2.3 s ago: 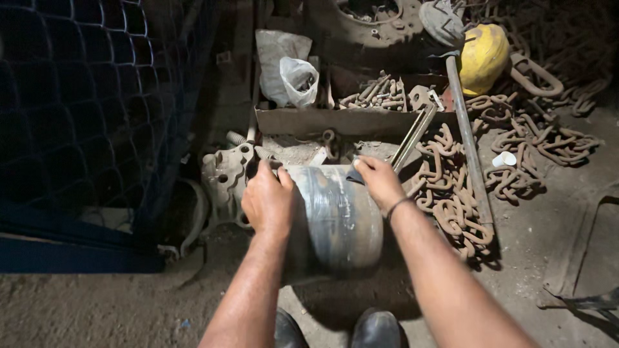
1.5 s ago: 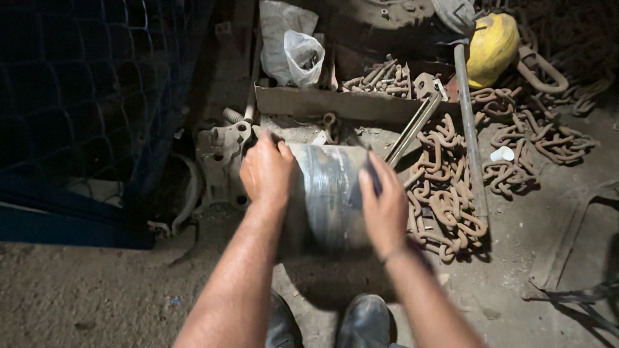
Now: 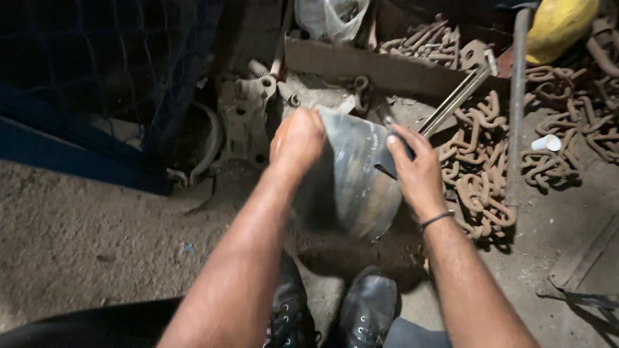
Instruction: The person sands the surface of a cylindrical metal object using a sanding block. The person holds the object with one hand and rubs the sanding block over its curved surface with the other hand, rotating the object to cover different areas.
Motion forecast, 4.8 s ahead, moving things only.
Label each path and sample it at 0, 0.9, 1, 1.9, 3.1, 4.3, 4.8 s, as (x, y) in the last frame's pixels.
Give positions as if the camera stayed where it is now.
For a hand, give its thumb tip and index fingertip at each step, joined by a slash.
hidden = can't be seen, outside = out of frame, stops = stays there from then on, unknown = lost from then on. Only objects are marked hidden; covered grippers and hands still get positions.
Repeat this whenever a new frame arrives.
gray metal cylinder: (346, 174) (344, 173) (346, 173) (343, 178) (343, 184) (343, 189) (339, 187)
dark sandpaper piece: (399, 153) (394, 161) (397, 140) (367, 157) (340, 130) (323, 132) (326, 126)
left hand: (315, 109)/(312, 126) (324, 106)/(320, 103) (325, 102)/(321, 103) (324, 98)/(317, 104) (323, 101)/(313, 107) (283, 90)/(307, 102) (286, 88)/(304, 105)
right hand: (391, 141)/(394, 127) (383, 155)/(387, 135) (387, 129)/(382, 120) (361, 154)/(370, 127) (339, 136)/(347, 113) (320, 131)/(330, 111) (331, 115)/(333, 121)

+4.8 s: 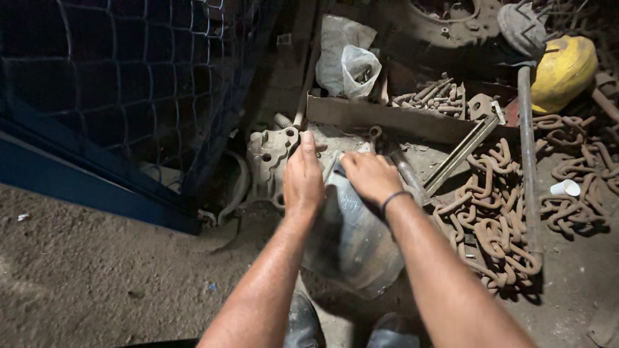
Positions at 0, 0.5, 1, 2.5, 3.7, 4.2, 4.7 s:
gray metal cylinder: (354, 225) (358, 226) (353, 218) (360, 211) (358, 212) (358, 209) (357, 206)
dark sandpaper piece: (340, 167) (345, 170) (350, 185) (389, 176) (385, 183) (378, 187) (369, 202)
left hand: (305, 136)/(320, 149) (303, 135)/(324, 149) (322, 127)/(327, 143) (332, 139)/(327, 143) stops
right hand: (345, 158)/(346, 163) (350, 165)/(352, 164) (342, 200)/(351, 171) (387, 159)/(393, 150) (384, 162)/(387, 153) (376, 185)/(387, 162) (358, 211)/(377, 179)

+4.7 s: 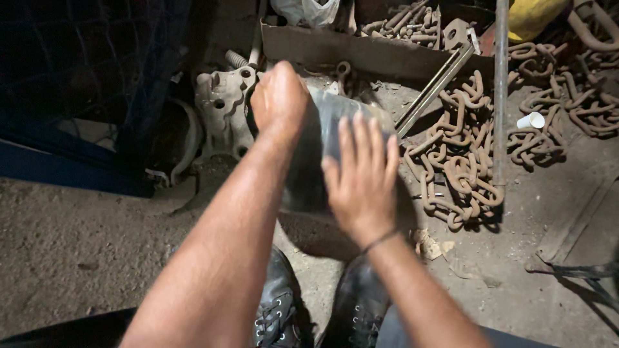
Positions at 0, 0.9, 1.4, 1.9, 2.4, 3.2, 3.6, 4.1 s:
dark sandpaper piece: (339, 147) (340, 111) (362, 113) (366, 124) (375, 174) (385, 111) (387, 124) (384, 161)
right hand: (327, 158)/(347, 120) (333, 110)/(346, 92) (357, 103)/(368, 90) (355, 129)/(375, 100) (373, 167)/(395, 146) (382, 92)/(386, 91) (385, 117)/(383, 120) (387, 145)/(378, 153)

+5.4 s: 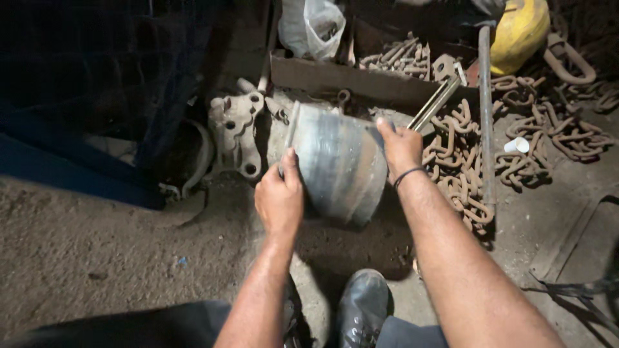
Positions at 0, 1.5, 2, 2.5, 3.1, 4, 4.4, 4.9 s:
dark sandpaper piece: (377, 133) (369, 126) (374, 122) (381, 138) (380, 133) (371, 144) (371, 129) (359, 160)
left hand: (291, 149)/(289, 169) (296, 98)/(292, 114) (299, 95)/(293, 112) (301, 97)/(295, 113) (297, 103)/(292, 121) (298, 100)/(293, 116) stops
right hand: (377, 123)/(376, 138) (360, 120)/(363, 114) (362, 118)/(371, 106) (370, 139)/(379, 123) (369, 134)/(376, 121) (364, 144)/(374, 128) (362, 125)/(365, 119) (347, 156)/(365, 131)

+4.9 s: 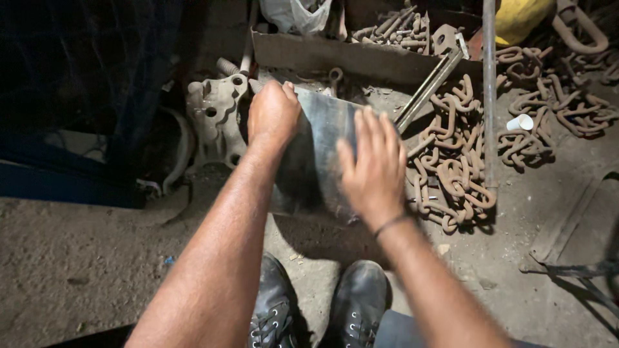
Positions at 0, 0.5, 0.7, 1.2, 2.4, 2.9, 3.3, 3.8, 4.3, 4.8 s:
dark sandpaper piece: (356, 147) (354, 159) (341, 115) (311, 109) (297, 104) (293, 100) (292, 116) (296, 107) (308, 97) (303, 102)
left hand: (290, 83)/(283, 99) (288, 80)/(286, 92) (288, 82)/(283, 94) (270, 82)/(279, 95) (225, 69)/(272, 80) (217, 66)/(271, 75) (216, 67)/(269, 76) (225, 66)/(272, 79) (237, 61)/(274, 79) (234, 67)/(272, 80)
right hand: (342, 143)/(361, 115) (319, 181)/(338, 142) (341, 103)/(346, 97) (305, 121)/(314, 96) (299, 90)/(303, 88) (296, 106)/(305, 84) (295, 116)/(296, 88) (297, 91)/(298, 85) (299, 80)/(297, 90) (299, 87)/(300, 91)

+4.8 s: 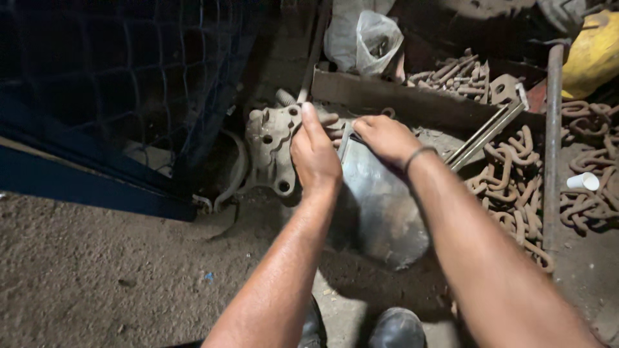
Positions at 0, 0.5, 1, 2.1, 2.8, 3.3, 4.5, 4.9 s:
gray metal cylinder: (382, 198) (384, 199) (386, 191) (387, 195) (377, 191) (376, 195) (370, 187) (372, 193)
dark sandpaper piece: (357, 137) (359, 143) (357, 153) (365, 165) (397, 188) (400, 174) (393, 184) (371, 142)
left hand: (305, 107)/(333, 118) (300, 112)/(338, 121) (287, 112)/(334, 114) (290, 118)/(316, 116) (345, 104)/(346, 121) (355, 125)/(340, 127) (349, 117)/(339, 119) (348, 119)/(338, 121)
right hand: (356, 124)/(355, 127) (360, 134)/(360, 125) (352, 166)/(359, 140) (356, 170)/(366, 140) (369, 210)/(378, 170) (370, 196)/(386, 160) (361, 205)/(384, 165) (365, 138)/(376, 121)

